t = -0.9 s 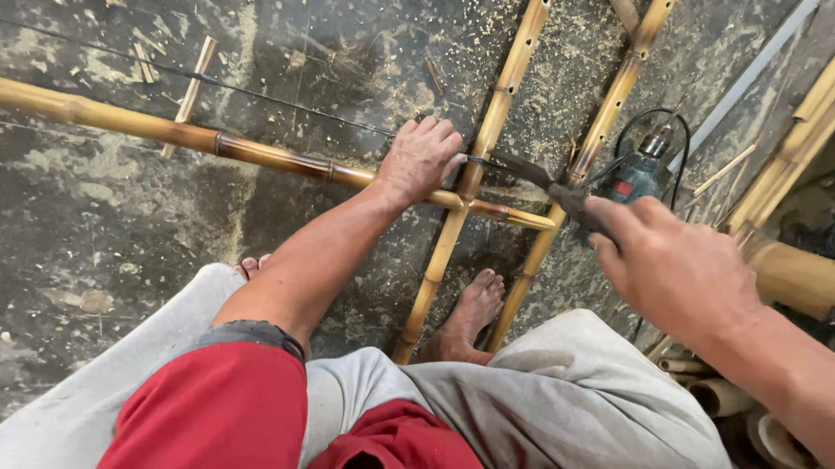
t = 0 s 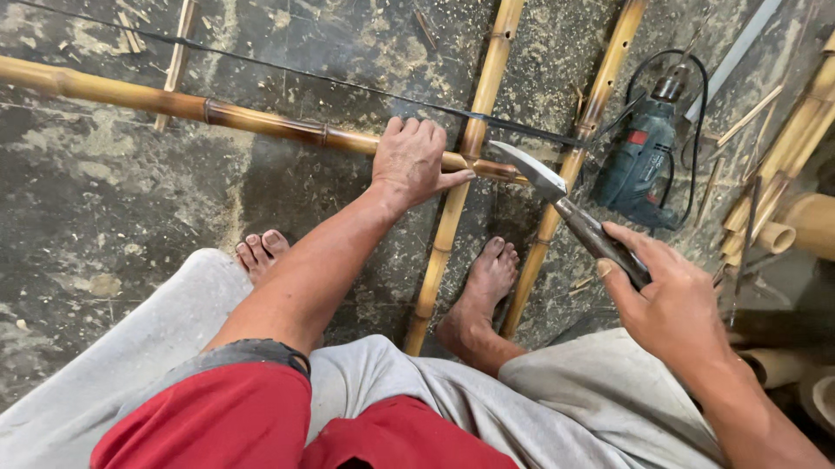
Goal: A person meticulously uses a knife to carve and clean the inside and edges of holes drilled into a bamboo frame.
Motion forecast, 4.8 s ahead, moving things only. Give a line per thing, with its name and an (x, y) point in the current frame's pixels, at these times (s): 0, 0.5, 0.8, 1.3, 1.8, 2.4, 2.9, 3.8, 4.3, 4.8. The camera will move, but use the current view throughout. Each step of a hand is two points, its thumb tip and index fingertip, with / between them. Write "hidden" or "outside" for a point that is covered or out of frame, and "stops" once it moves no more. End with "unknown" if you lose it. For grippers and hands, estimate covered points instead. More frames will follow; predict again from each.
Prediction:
curved knife with dark handle: (568, 208) (552, 217) (548, 217) (546, 218) (547, 184) (543, 189) (647, 214) (632, 241) (634, 238) (653, 226)
left hand: (473, 175)/(432, 147) (479, 171)/(431, 147) (476, 169)/(430, 147) (445, 188)/(432, 146) (432, 170)/(433, 151) (433, 172)/(432, 150) (447, 174)/(431, 143) (538, 182)/(578, 166) (538, 182)/(578, 166) (535, 182)/(557, 162)
right hand: (607, 265)/(608, 226) (593, 271)/(593, 234) (591, 270)/(589, 234) (583, 268)/(582, 230) (589, 212)/(587, 194) (591, 229)/(579, 199) (672, 276)/(680, 235) (649, 292)/(661, 269) (650, 290)/(662, 267) (677, 281)/(681, 251)

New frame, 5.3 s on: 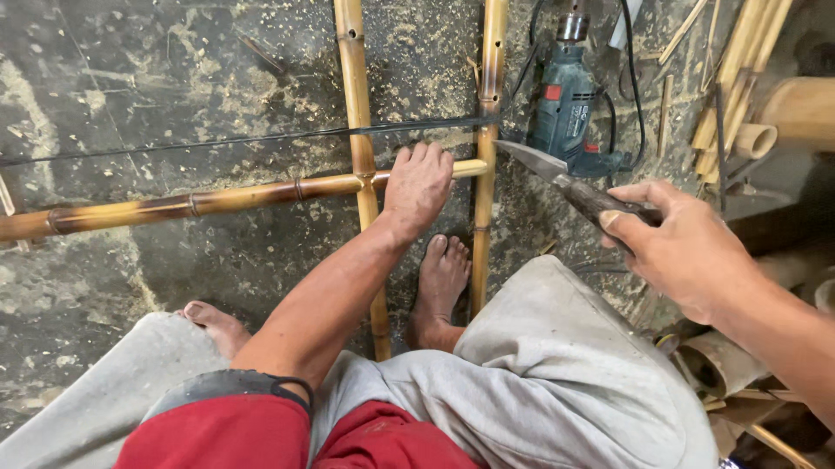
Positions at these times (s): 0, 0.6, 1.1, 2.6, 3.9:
curved knife with dark handle: (566, 184) (561, 211) (560, 255) (560, 242) (572, 277)
left hand: (451, 179)/(442, 164) (455, 190)/(453, 167) (449, 227)/(487, 189) (433, 172)/(436, 169) (486, 246)/(460, 246)
right hand: (609, 222)/(609, 205) (588, 266)/(589, 221) (587, 310)/(595, 271) (594, 298)/(583, 252) (608, 340)/(607, 298)

